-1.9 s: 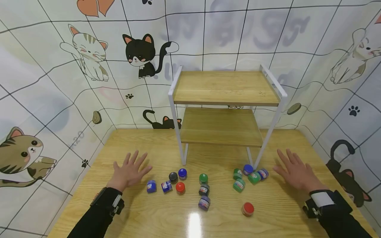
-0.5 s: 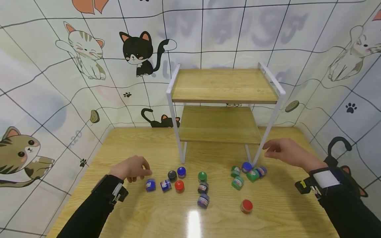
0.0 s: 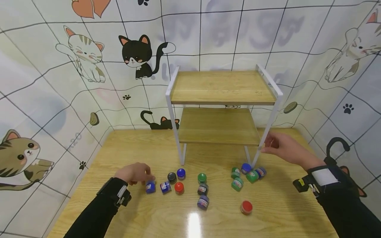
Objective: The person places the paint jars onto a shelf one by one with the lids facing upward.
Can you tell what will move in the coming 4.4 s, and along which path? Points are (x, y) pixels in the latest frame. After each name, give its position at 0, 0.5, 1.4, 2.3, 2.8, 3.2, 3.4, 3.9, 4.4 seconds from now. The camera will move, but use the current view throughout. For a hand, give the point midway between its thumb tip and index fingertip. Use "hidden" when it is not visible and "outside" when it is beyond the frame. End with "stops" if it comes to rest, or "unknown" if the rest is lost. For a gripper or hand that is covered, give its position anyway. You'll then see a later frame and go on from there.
blue paint jar: (151, 187) (151, 187) (153, 180) (156, 171) (158, 167) (164, 166) (169, 167) (182, 166) (193, 155)
left hand: (154, 180) (156, 181) (160, 176) (164, 168) (164, 164) (171, 164) (176, 165) (190, 165) (202, 159)

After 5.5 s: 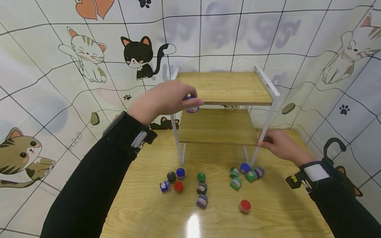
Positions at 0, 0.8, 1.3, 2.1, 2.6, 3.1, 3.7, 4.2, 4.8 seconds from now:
blue paint jar: (192, 104) (183, 84) stops
left hand: (201, 105) (189, 86) (188, 87) (187, 87) (188, 87) (178, 77) (160, 93) (162, 127) (166, 161)

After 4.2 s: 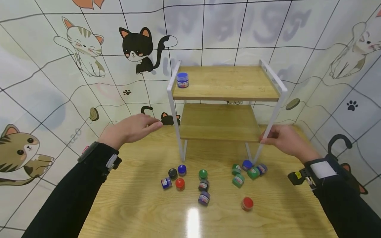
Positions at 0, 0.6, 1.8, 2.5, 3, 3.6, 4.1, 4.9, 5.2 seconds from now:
blue paint jar: (166, 183) (166, 183) (167, 182) (160, 182) (160, 181) (159, 181) (160, 179) (159, 178) (158, 176)
left hand: (163, 124) (167, 159) (172, 180) (167, 182) (166, 179) (165, 179) (163, 178) (162, 177) (161, 175)

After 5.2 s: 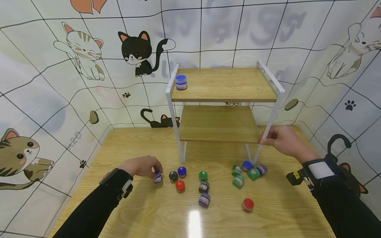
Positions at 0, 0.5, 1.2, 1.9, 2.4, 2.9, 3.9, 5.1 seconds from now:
blue paint jar: (158, 178) (159, 176) (159, 170) (163, 166) (171, 161) (178, 154) (194, 118) (195, 81)
left hand: (161, 177) (162, 174) (163, 169) (168, 166) (176, 161) (183, 154) (199, 119) (202, 79)

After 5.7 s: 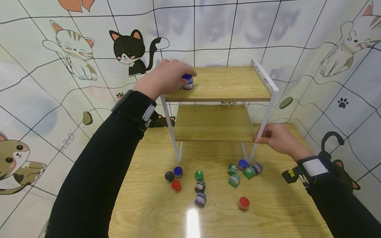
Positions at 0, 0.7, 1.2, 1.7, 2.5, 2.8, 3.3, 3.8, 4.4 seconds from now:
left hand: (194, 79) (194, 78) (195, 80) (197, 112) (186, 143) (180, 153) (173, 168) (169, 170) (173, 175)

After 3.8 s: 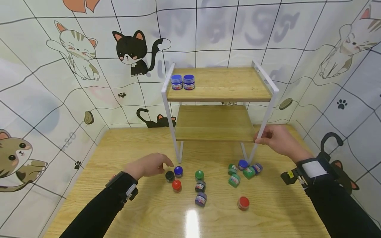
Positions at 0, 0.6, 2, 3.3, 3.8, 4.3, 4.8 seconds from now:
black paint jar: (170, 176) (170, 176) (167, 173) (167, 174) (165, 175) (165, 173) (164, 169)
left hand: (170, 169) (174, 175) (171, 177) (171, 176) (169, 178) (170, 176) (171, 173)

